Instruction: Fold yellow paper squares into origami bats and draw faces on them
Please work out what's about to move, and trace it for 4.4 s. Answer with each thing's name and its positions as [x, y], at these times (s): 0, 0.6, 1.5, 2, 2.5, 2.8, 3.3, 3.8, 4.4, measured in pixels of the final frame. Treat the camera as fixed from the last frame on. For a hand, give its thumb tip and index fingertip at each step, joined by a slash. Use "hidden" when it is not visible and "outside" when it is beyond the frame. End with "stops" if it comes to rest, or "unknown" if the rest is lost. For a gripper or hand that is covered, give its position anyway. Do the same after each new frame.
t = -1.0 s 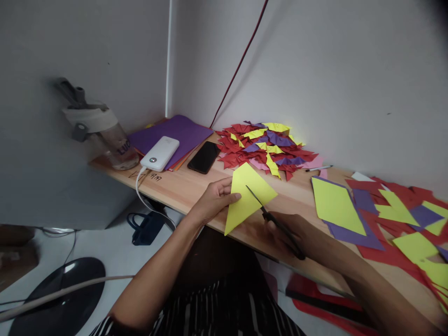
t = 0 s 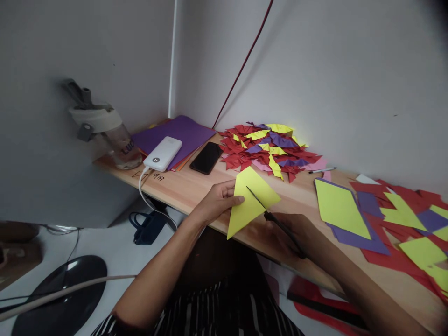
yellow paper triangle: [246, 203] [246, 204] [245, 206] [246, 207] [250, 216] [250, 216] [254, 222] [256, 227] [256, 227]
black scissors: [275, 220] [275, 224] [273, 223] [274, 224] [278, 229] [277, 228] [281, 230] stops
yellow paper offcut: hidden hidden hidden hidden [269, 195] [270, 196] [273, 198] [278, 201] [269, 196]
left hand: [249, 202]/[252, 183] [245, 194]/[248, 177] [246, 197]/[249, 178] [247, 197]/[252, 178] [253, 204]/[258, 185] [254, 204]/[258, 185] [258, 209]/[263, 189] [261, 211]/[267, 193] [262, 212]/[269, 196]
right hand: [267, 222]/[278, 239] [267, 227]/[275, 239] [268, 226]/[276, 242] [267, 229]/[274, 240] [270, 228]/[268, 238] [270, 227]/[273, 240] [273, 234]/[266, 238] [275, 231]/[278, 244] [275, 235]/[276, 245]

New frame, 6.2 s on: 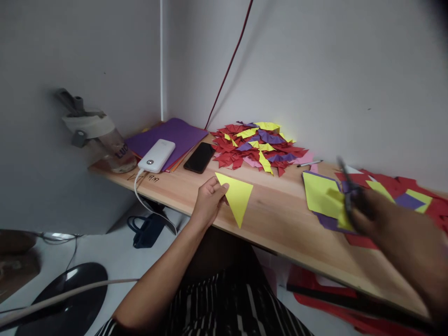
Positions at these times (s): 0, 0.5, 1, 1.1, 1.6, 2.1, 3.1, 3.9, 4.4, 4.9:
yellow paper triangle: [237, 196] [239, 196] [241, 197] [242, 196] [250, 192] [251, 189] [251, 188] [251, 186] [252, 186] [255, 181]
black scissors: [351, 193] [363, 202] [377, 212] [380, 215] stops
left hand: [232, 185]/[230, 182] [234, 186]/[232, 185] [236, 185]/[235, 183] [239, 185]/[238, 182] [252, 187]/[253, 182] [261, 195]/[258, 190] [256, 199]/[259, 189] [257, 196]/[258, 192] [257, 198]/[259, 195] [255, 196]/[244, 185]

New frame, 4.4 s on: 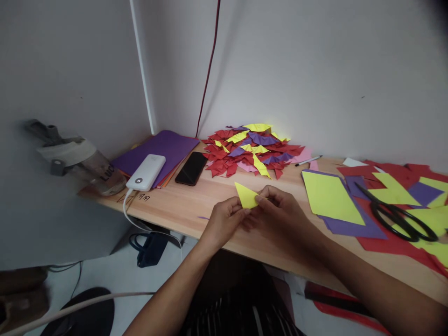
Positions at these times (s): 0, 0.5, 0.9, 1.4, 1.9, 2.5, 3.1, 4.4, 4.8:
left hand: [253, 209]/[256, 205] [250, 208]/[238, 196] [250, 208]/[246, 205] [247, 206]/[245, 207] [246, 203]/[243, 209] [247, 204]/[243, 209] [249, 208]/[246, 213] [252, 207]/[243, 196] [251, 208]/[247, 208]

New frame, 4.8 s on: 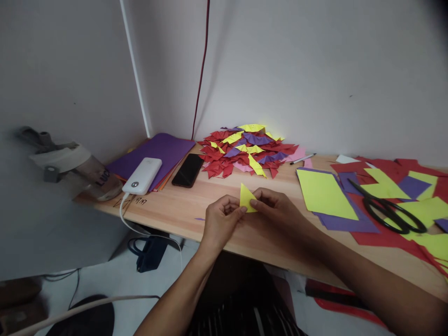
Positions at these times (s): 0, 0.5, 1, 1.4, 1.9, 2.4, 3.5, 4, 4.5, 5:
yellow paper triangle: [247, 198] [256, 207] [260, 206] [258, 209] [259, 210] [247, 199] [249, 199] [251, 199] [252, 203] [266, 213]
left hand: [247, 207]/[244, 208] [252, 213]/[251, 212] [252, 206]/[255, 206] [256, 210]/[255, 218] [256, 212]/[251, 223] [248, 204]/[246, 215] [247, 204]/[248, 213] [246, 206]/[247, 206] [247, 204]/[247, 203] [257, 213]/[250, 225]
right hand: [251, 202]/[251, 208] [251, 200]/[256, 207] [254, 195]/[261, 203] [252, 198]/[258, 206] [259, 188]/[267, 203] [247, 210]/[256, 217] [249, 212]/[249, 219] [251, 210]/[252, 217] [260, 212]/[264, 217] [255, 200]/[270, 206]

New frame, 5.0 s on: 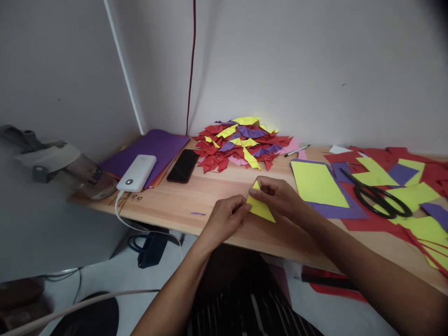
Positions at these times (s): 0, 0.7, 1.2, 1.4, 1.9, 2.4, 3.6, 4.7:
yellow paper triangle: [259, 204] [256, 210] [249, 199] [244, 190] [240, 189] [259, 205] [241, 190] [261, 204]
left hand: [251, 205]/[244, 217] [250, 206]/[253, 213] [244, 198]/[244, 210] [243, 196]/[243, 203] [240, 195]/[240, 201] [251, 208]/[249, 215] [236, 195]/[235, 207] [253, 197]/[251, 207]
right hand: [249, 193]/[263, 198] [243, 200]/[250, 203] [253, 181]/[259, 200] [244, 204]/[247, 213] [247, 201]/[258, 210] [247, 210]/[254, 211] [242, 204]/[252, 216] [248, 199]/[254, 198]

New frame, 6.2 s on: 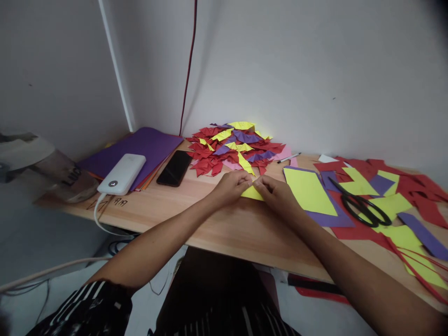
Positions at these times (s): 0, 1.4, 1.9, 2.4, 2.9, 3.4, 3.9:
yellow paper triangle: [252, 191] [253, 190] [250, 185] [253, 189] [259, 186] [253, 193] [252, 191]
left hand: [252, 183]/[249, 188] [254, 180]/[249, 187] [249, 175]/[241, 183] [252, 177]/[240, 184] [253, 183]/[243, 191] [255, 186]/[246, 192] [251, 184]/[240, 189]
right hand: [256, 183]/[260, 193] [256, 179]/[261, 192] [256, 179]/[265, 195] [259, 178]/[264, 191] [266, 177]/[271, 189] [256, 183]/[264, 196] [262, 179]/[265, 192]

